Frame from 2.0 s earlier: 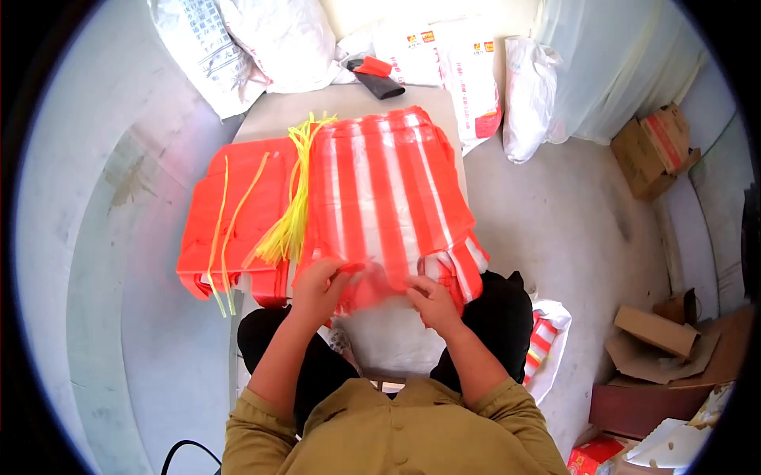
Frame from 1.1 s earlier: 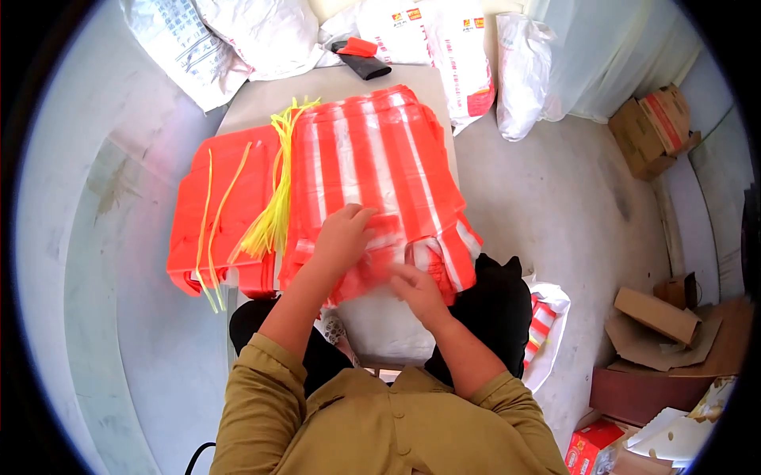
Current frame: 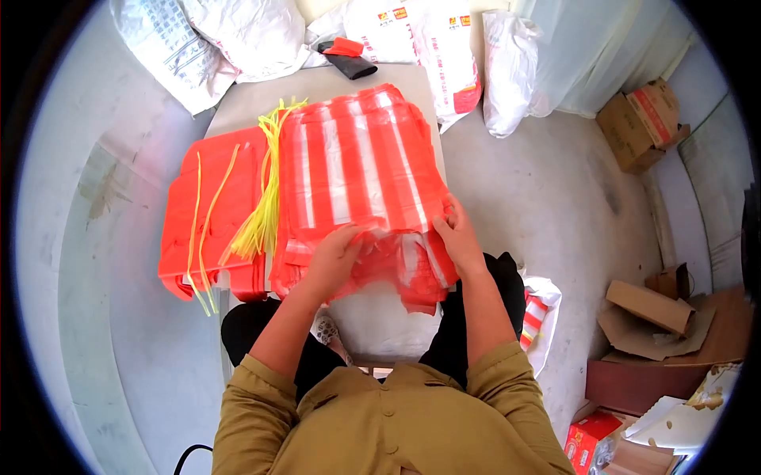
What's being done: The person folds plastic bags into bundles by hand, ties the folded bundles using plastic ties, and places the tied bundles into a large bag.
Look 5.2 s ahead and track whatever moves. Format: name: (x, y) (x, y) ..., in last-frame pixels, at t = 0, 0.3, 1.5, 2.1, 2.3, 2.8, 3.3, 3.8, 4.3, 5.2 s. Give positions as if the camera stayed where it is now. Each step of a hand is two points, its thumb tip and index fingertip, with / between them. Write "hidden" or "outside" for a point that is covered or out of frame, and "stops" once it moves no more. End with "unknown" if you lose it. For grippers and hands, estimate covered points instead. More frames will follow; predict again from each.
red and white striped plastic bag bundle: (360, 180) (361, 195) (351, 188) (355, 187) (356, 185) (353, 186) (354, 182) (354, 201) (353, 204) (361, 203)
left hand: (362, 242)/(369, 232) (358, 258)/(366, 241) (370, 275)/(374, 251) (360, 249)/(360, 242) (358, 241)/(355, 234) (355, 255)/(357, 230) (344, 244)/(351, 224) (315, 264)/(313, 251) (309, 252)/(301, 250) (310, 270)/(306, 247)
right hand: (435, 218)/(447, 197) (439, 265)/(445, 230) (383, 230)/(373, 215) (394, 254)/(389, 245) (385, 260)/(375, 250) (383, 247)/(372, 234) (385, 238)/(374, 225) (393, 253)/(397, 252) (383, 221)/(391, 222) (436, 244)/(428, 225)

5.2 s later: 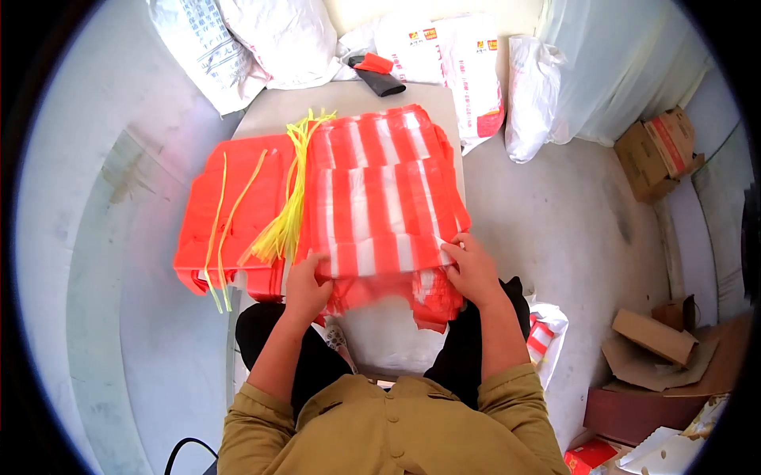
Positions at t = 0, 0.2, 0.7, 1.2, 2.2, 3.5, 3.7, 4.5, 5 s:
red and white striped plastic bag bundle: (383, 220) (382, 220) (382, 224) (377, 239) (384, 233) (402, 244) (405, 236) (415, 260) (422, 251)
left hand: (328, 279)/(327, 257) (322, 275)/(325, 254) (317, 274)/(317, 264) (314, 253)/(313, 255) (356, 277)/(362, 245) (381, 267)/(387, 230) (385, 259)/(386, 228) (412, 262)/(399, 243) (411, 286)/(388, 258)
right hand: (451, 265)/(445, 246) (450, 261)/(445, 243) (463, 251)/(458, 244) (449, 232)/(449, 218) (427, 257)/(415, 239) (430, 248)/(422, 233) (433, 242)/(431, 227) (432, 251)/(436, 223) (444, 232)/(448, 214)

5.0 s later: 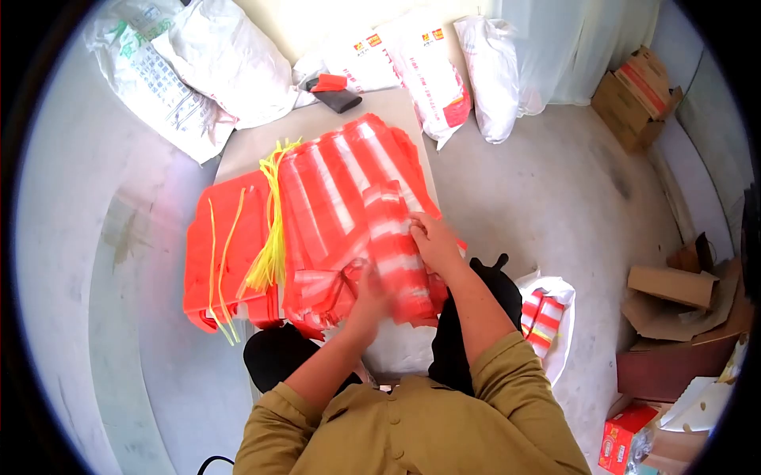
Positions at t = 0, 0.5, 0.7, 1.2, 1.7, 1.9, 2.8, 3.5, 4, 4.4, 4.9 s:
left hand: (393, 287)/(369, 265) (400, 301)/(385, 282) (398, 296)/(391, 283) (406, 302)/(404, 296) (408, 314)/(405, 302) (409, 316)/(406, 302) (403, 316)/(403, 300) (397, 321)/(393, 315) (284, 292)/(270, 283) (283, 286)/(273, 283) (305, 298)/(322, 285)
right hand: (413, 229)/(414, 210) (392, 253)/(401, 214) (390, 260)/(393, 216) (373, 253)/(382, 206) (377, 209)/(371, 180) (362, 250)/(358, 219) (396, 277)/(413, 237) (399, 285)/(410, 242) (398, 288)/(410, 245) (400, 286)/(413, 244) (417, 263)/(425, 233)

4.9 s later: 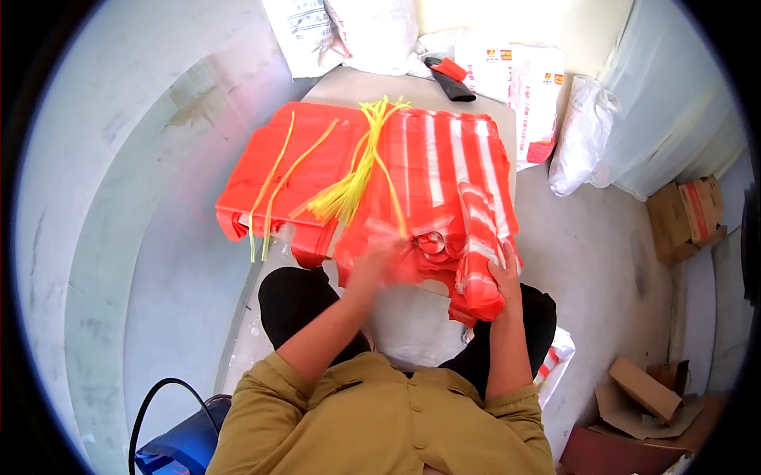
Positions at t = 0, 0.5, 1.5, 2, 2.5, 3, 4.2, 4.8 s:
red and white striped plastic bag bundle: (479, 251) (472, 253) (466, 228) stops
yellow plastic tie: (388, 178) (417, 198) (449, 201) (475, 220) (468, 223) (491, 227) (479, 210) (469, 216)
left hand: (386, 246)/(402, 242) (460, 257)/(474, 265) (460, 252)/(455, 230) (454, 255)/(454, 225) (411, 217)/(414, 210) (441, 214)/(447, 214) (467, 207)/(468, 207) (462, 215)/(466, 209)
right hand: (485, 262)/(499, 240) (476, 265)/(493, 240) (531, 252)/(528, 245) (559, 237)/(557, 230) (519, 236)/(519, 236) (536, 250)/(535, 253) (493, 212)/(488, 208) (480, 221)/(478, 216)

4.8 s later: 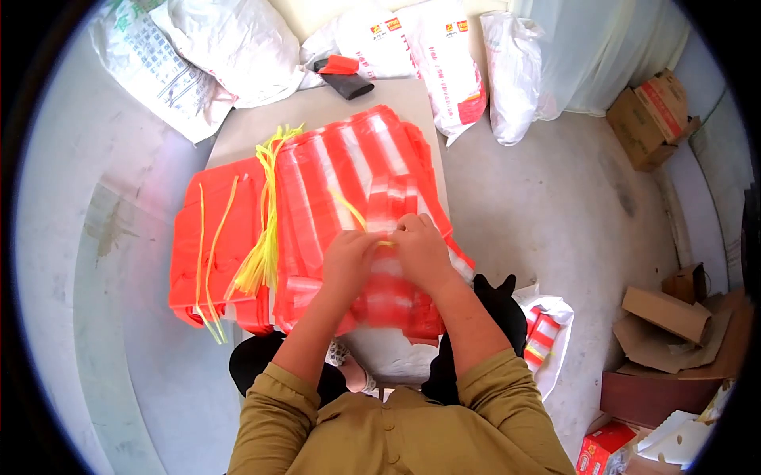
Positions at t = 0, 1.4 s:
left hand: (373, 245)/(377, 236) (367, 247)/(363, 247)
right hand: (398, 243)/(393, 237) (382, 252)/(386, 258)

